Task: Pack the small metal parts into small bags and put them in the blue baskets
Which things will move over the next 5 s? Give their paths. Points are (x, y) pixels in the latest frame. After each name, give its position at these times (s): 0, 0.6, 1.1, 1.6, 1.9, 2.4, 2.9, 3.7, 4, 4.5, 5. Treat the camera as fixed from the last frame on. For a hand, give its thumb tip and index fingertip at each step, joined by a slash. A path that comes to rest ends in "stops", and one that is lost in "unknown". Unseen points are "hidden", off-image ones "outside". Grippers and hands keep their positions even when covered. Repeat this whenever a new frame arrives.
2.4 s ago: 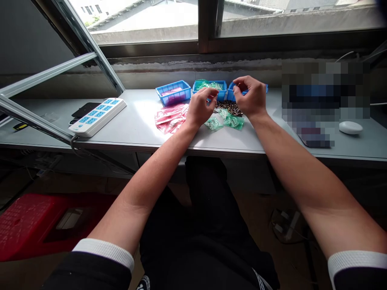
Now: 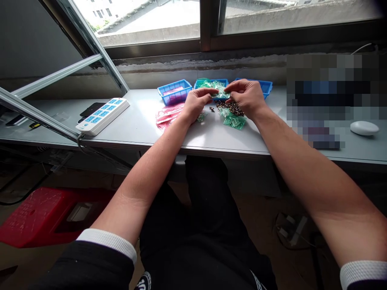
small green plastic bag: (220, 91) (219, 89) (219, 91) (219, 90) (220, 89) (218, 87) (216, 86) (215, 81) stops
small metal part: hidden hidden hidden hidden hidden hidden hidden hidden hidden (223, 104) (223, 96)
left hand: (213, 97)/(218, 93) (218, 93)/(211, 81) (210, 96)/(216, 91) (212, 96)/(212, 87) (212, 97)/(216, 94) (225, 92)/(217, 101) (212, 85)/(207, 85) (217, 96)/(220, 93) (209, 99)/(214, 97) (217, 107)/(223, 104) (219, 97)/(225, 99)
right hand: (221, 90)/(225, 93) (216, 92)/(225, 85) (222, 91)/(224, 91) (219, 97)/(224, 89) (225, 95)/(228, 93) (221, 94)/(224, 92) (220, 92)/(228, 86) (228, 96)/(226, 95) (228, 101)/(224, 99) (228, 108)/(223, 108) (220, 96)/(225, 94)

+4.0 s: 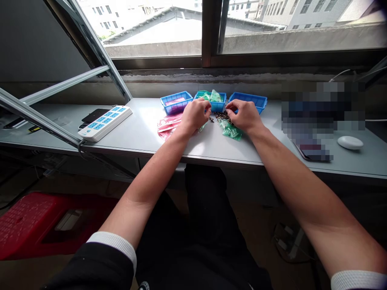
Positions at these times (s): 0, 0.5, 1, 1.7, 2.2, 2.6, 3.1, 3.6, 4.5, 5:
small metal part: hidden (222, 116) (223, 109) (221, 106) (222, 107) (221, 107) (222, 106) (223, 108) stops
left hand: (209, 110)/(214, 109) (217, 118)/(222, 115) (219, 109)/(224, 111) (221, 107)/(224, 107) (217, 111)/(224, 104) (218, 110)/(222, 101) (220, 110)/(223, 110) (219, 112)/(225, 104) stops
right hand: (227, 113)/(223, 111) (227, 119)/(222, 119) (220, 109)/(224, 107) (219, 109)/(221, 103) (218, 111)/(223, 107) (218, 112)/(220, 108) (222, 110)/(221, 107) (219, 112)/(223, 109) (220, 112)/(222, 110) (222, 114)/(224, 110)

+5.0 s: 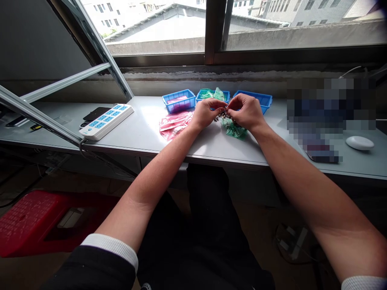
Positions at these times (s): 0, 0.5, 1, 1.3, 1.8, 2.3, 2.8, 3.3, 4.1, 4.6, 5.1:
small metal part: (227, 108) (228, 106) (226, 106) (225, 107) (225, 105) (223, 105) (239, 99) hidden hidden hidden hidden
left hand: (221, 110)/(227, 104) (229, 106)/(227, 108) (220, 109)/(226, 104) (218, 111)/(226, 105) (227, 108)/(225, 91) (223, 108)/(222, 87) (231, 124)/(234, 118) (224, 117)/(229, 111) (223, 108)/(227, 106) (221, 109)/(229, 107) (224, 108)/(227, 107)
right hand: (225, 113)/(227, 108) (225, 108)/(229, 106) (226, 107)/(226, 106) (224, 110)/(224, 107) (223, 109)/(222, 106) (220, 107)/(223, 106) (234, 95)/(239, 99) (229, 119)/(226, 117) (225, 109)/(224, 106) (226, 111)/(225, 102) (225, 111)/(223, 108)

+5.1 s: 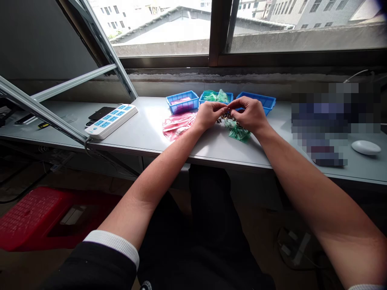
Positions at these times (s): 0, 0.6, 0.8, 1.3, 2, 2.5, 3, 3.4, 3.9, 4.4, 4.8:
small green plastic bag: (239, 134) (239, 134) (239, 134) (238, 125) (230, 101) (231, 102) (229, 102) (231, 101) (225, 100) (215, 94) (221, 96)
small metal part: (229, 110) (234, 106) (253, 97) (248, 96) hidden hidden hidden hidden hidden hidden hidden
left hand: (228, 109)/(230, 109) (230, 111)/(234, 105) (237, 133)/(239, 123) (235, 125)/(240, 112) (224, 104)/(225, 98) (219, 106)/(225, 103) (223, 106)/(223, 94) (221, 107)/(227, 103) (227, 102)/(226, 106) (213, 93)/(212, 89) (220, 105)/(220, 91)
right hand: (228, 112)/(227, 110) (232, 105)/(234, 100) (247, 93)/(253, 91) (242, 90)/(246, 96) (234, 101)/(238, 93) (236, 103)/(235, 102) (234, 106)/(238, 96) (238, 106)/(236, 103) (235, 107)/(234, 103) (233, 104)/(233, 102) (233, 103)/(233, 103)

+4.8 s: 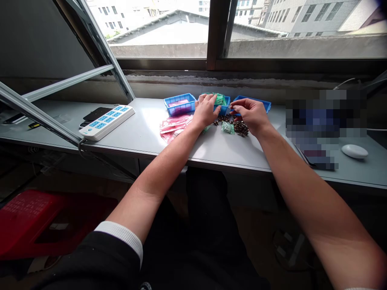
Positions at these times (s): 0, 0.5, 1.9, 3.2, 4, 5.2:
small green plastic bag: (227, 127) (227, 127) (223, 114) (225, 108) (227, 108) (210, 101)
left hand: (218, 108)/(218, 94) (219, 115)/(220, 99) (225, 100)/(220, 112) (226, 104)/(225, 104) (228, 113)/(230, 113) (209, 109)/(216, 98)
right hand: (230, 107)/(231, 106) (231, 109)/(230, 107) (223, 114)/(227, 109) (229, 110)/(231, 105) (230, 111)/(228, 109) (235, 112)/(240, 117)

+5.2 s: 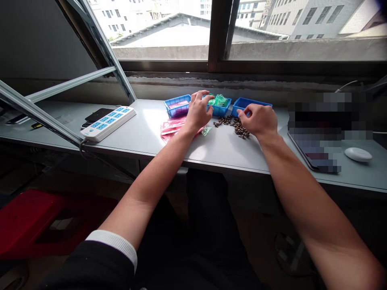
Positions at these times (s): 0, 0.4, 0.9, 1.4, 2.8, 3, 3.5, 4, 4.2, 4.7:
small metal part: hidden hidden hidden (232, 123) (229, 111) stops
left hand: (210, 110)/(217, 100) (213, 112)/(220, 105) (216, 116)/(225, 112) (215, 116)/(225, 114) (229, 111)/(228, 110) (231, 113)/(229, 106) (230, 114)/(227, 112) (226, 116)/(228, 109) (227, 115)/(229, 109) (229, 116)/(228, 114)
right hand: (236, 113)/(242, 119) (230, 125)/(233, 125) (233, 124)/(230, 124) (236, 125)/(231, 124) (223, 113)/(226, 111) (220, 116)/(223, 110) (224, 116)/(225, 115) (226, 116)/(227, 111) (226, 117)/(225, 114) (225, 116)/(227, 115)

